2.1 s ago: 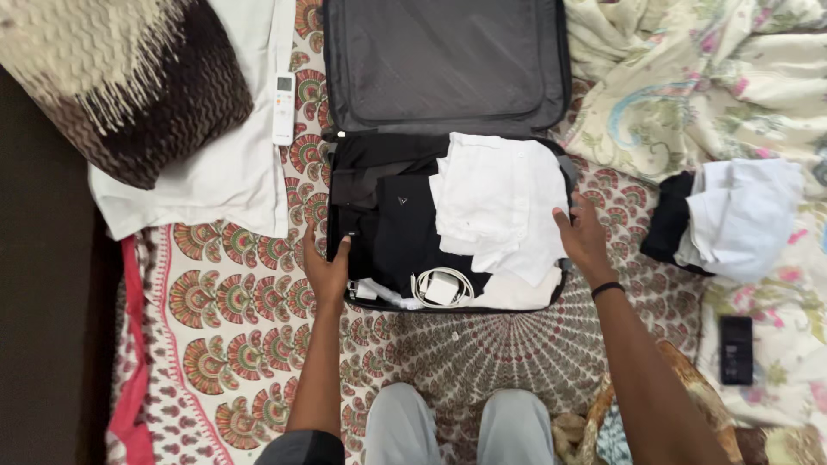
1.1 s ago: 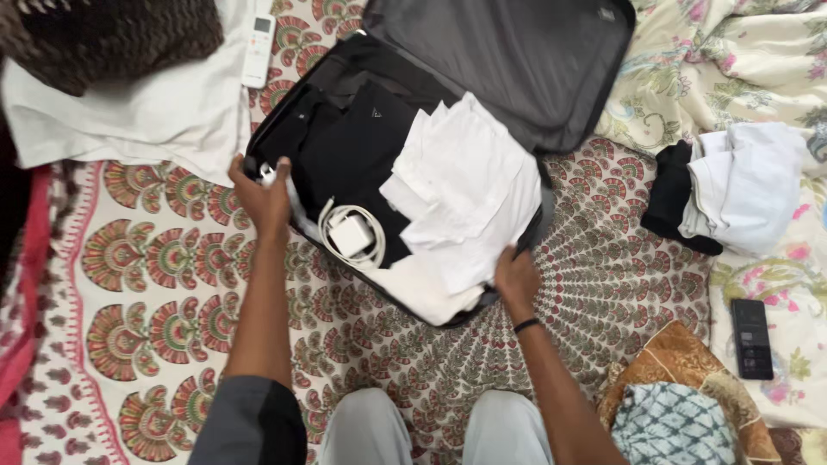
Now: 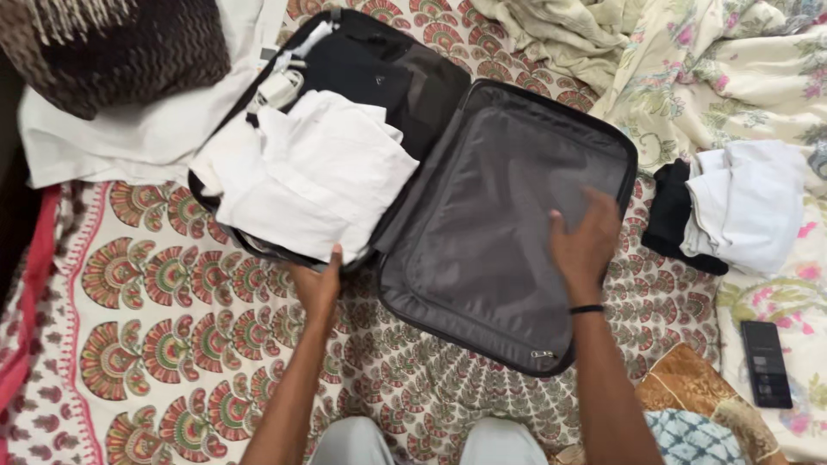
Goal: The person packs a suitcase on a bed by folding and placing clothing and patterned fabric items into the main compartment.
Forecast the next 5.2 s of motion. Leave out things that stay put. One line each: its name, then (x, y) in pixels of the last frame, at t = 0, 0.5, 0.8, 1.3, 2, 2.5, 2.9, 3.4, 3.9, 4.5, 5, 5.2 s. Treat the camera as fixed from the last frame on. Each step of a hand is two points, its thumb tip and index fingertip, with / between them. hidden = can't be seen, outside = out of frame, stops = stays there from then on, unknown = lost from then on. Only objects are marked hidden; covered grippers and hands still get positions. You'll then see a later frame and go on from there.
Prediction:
black suitcase with grey lining: (420, 187) (382, 168) (393, 182) (381, 171) (377, 180) (381, 173) stops
left hand: (339, 248)/(283, 251) (273, 171)/(254, 168) (304, 224)/(252, 196) (263, 342)/(249, 329) (242, 328)/(258, 335) (243, 323)/(238, 309) (276, 283)/(240, 248) (265, 292)/(267, 277) (277, 290)/(262, 267) (284, 295)/(267, 266) (292, 304)/(276, 278) (309, 316)/(281, 303)
right hand: (555, 214)/(587, 193) (469, 316)/(476, 312) (400, 358)/(399, 362) (397, 396)/(411, 381) (294, 402)/(285, 375) (290, 370)/(273, 359) (268, 256)/(275, 251) (341, 187)/(345, 183) (498, 170)/(500, 169) (511, 274)/(510, 273) (514, 309)/(517, 295) (470, 309)/(492, 271)

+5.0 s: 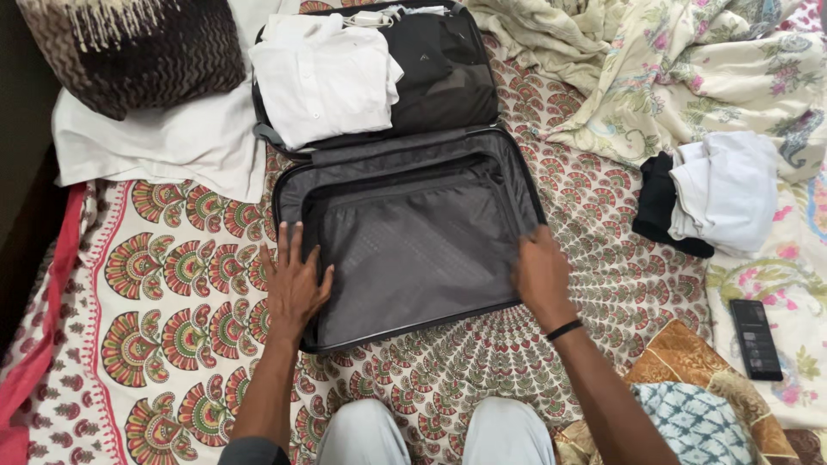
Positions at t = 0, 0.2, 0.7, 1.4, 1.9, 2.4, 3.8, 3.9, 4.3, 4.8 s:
green and white patterned cloth: (691, 424) (691, 424) (691, 424) (691, 424) (691, 424) (667, 413) (505, 248) (525, 284) (519, 295) (439, 276)
left hand: (330, 267)/(315, 247) (344, 278)/(318, 270) (367, 293)/(338, 257) outside outside/(448, 400) (590, 445)/(595, 377) (595, 369)/(301, 193) outside/(560, 259) outside/(602, 425) unknown
right hand: (525, 262)/(526, 251) (485, 270)/(503, 234) (475, 285)/(507, 251) (525, 356)/(510, 348) (563, 359)/(546, 334) outside/(685, 437) (812, 403)/(776, 311) outside/(793, 300) unknown

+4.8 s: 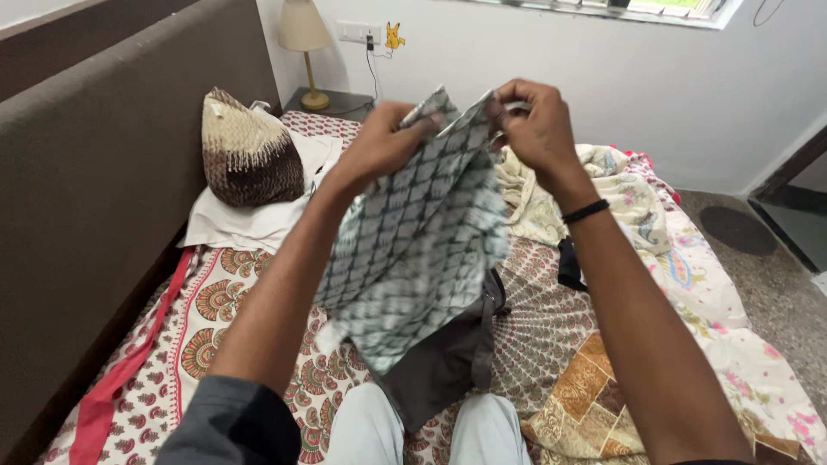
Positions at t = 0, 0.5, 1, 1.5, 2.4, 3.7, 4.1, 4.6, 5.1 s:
green and white patterned cloth: (413, 220) (415, 145) (352, 179) (368, 197) (385, 190) (395, 195) (414, 174) (415, 180) (440, 144)
left hand: (436, 124)/(420, 150) (229, 27)/(232, 60) (259, 36)/(259, 55) (432, 81)/(437, 64) (209, 104)/(225, 112) (376, 95)/(371, 89) (351, 118)/(355, 123) (395, 64)/(398, 73) (405, 45)/(405, 53)
right hand: (484, 106)/(484, 113) (695, 78)/(698, 51) (656, 119)/(645, 111) (415, 189)/(418, 171) (588, 172)/(580, 159) (492, 201)/(508, 181) (520, 142)/(528, 150) (508, 168)/(516, 125) (457, 192)/(459, 163)

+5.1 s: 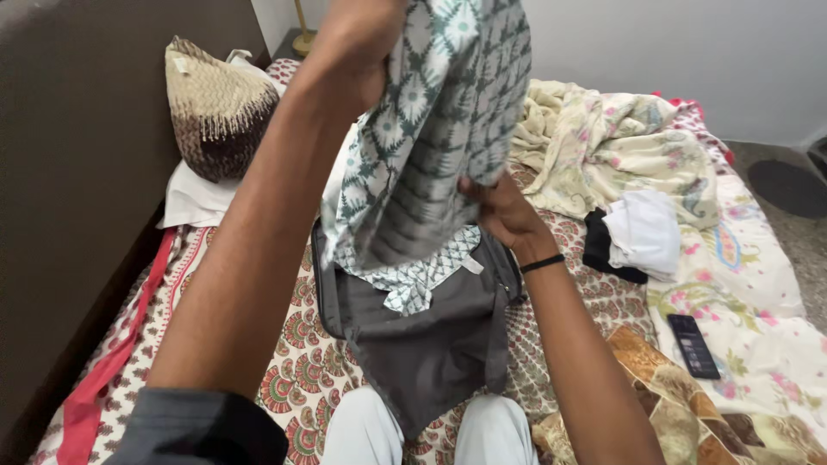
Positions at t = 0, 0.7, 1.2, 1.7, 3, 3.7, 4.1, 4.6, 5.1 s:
green and white patterned cloth: (433, 129) (447, 204) (426, 214) (428, 211) (557, 281) (580, 294) stops
green and white patterned cloth: (416, 274) (416, 274) (416, 274) (416, 274) (387, 229) (415, 217) (443, 226) (518, 164) (483, 196)
left hand: outside (414, 181)/(413, 155) (367, 199)/(360, 190) (364, 182)/(355, 170) (439, 256)/(431, 223) (421, 180)/(433, 174) (467, 208)/(420, 125) (463, 246)/(445, 178) (403, 181)/(420, 180)
right hand: (457, 181)/(462, 137) (504, 179)/(540, 155) (489, 198)/(493, 192) (484, 168)/(497, 173) (559, 283)/(596, 281) (441, 239)/(474, 168) (460, 135)/(470, 172) (580, 68)/(569, 80) (596, 99)/(565, 96)

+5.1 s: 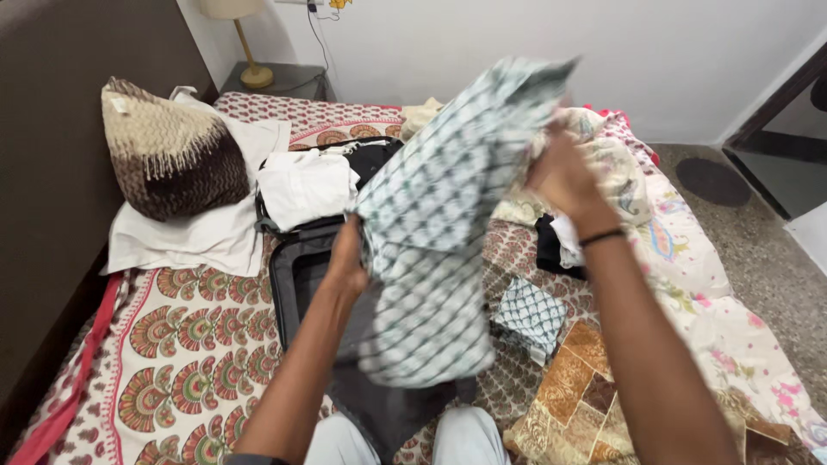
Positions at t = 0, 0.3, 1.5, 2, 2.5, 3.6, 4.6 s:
green and white patterned cloth: (439, 226) (398, 280) (462, 248) (439, 222) (412, 237) (434, 217) (463, 215)
left hand: (361, 216)/(379, 214) (352, 208)/(367, 218) (334, 195)/(339, 171) (378, 174)/(370, 182) (424, 200)/(424, 148) (381, 125)/(372, 144) (399, 200)/(407, 132)
right hand: (530, 133)/(504, 131) (475, 222)/(475, 211) (580, 153)/(582, 167) (491, 164)/(503, 174) (445, 201)/(442, 171) (491, 225)/(487, 224) (517, 223)/(532, 171)

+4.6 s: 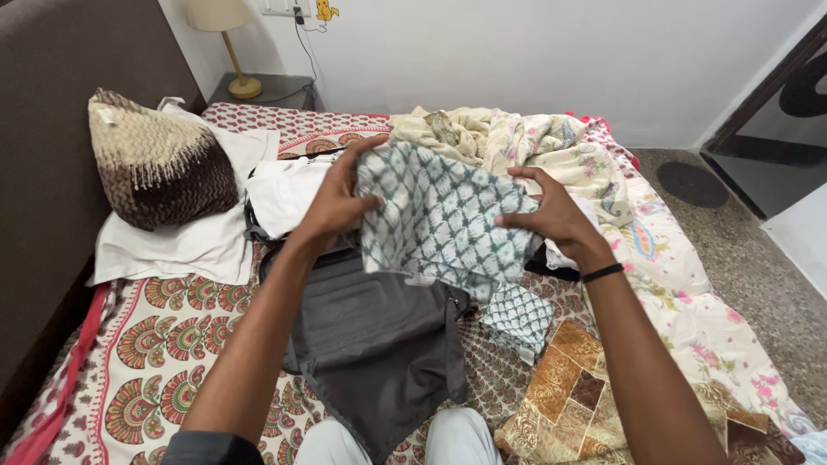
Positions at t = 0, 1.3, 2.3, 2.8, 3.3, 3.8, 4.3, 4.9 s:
green and white patterned cloth: (442, 217) (426, 193) (433, 200) (453, 195) (524, 213) (546, 264) (539, 271) (523, 296)
left hand: (380, 205)/(385, 138) (388, 178)/(397, 171) (403, 187)/(391, 178) (436, 212)/(417, 172) (505, 233)/(496, 198) (516, 248)/(517, 245) (506, 279)/(522, 270) (519, 325)/(519, 306)
right hand: (496, 224)/(509, 173) (477, 223)/(486, 210) (500, 216)/(493, 204) (528, 215)/(529, 233) (555, 232)/(561, 193) (583, 254)/(583, 258) (553, 267)/(558, 263) (519, 296)/(527, 282)

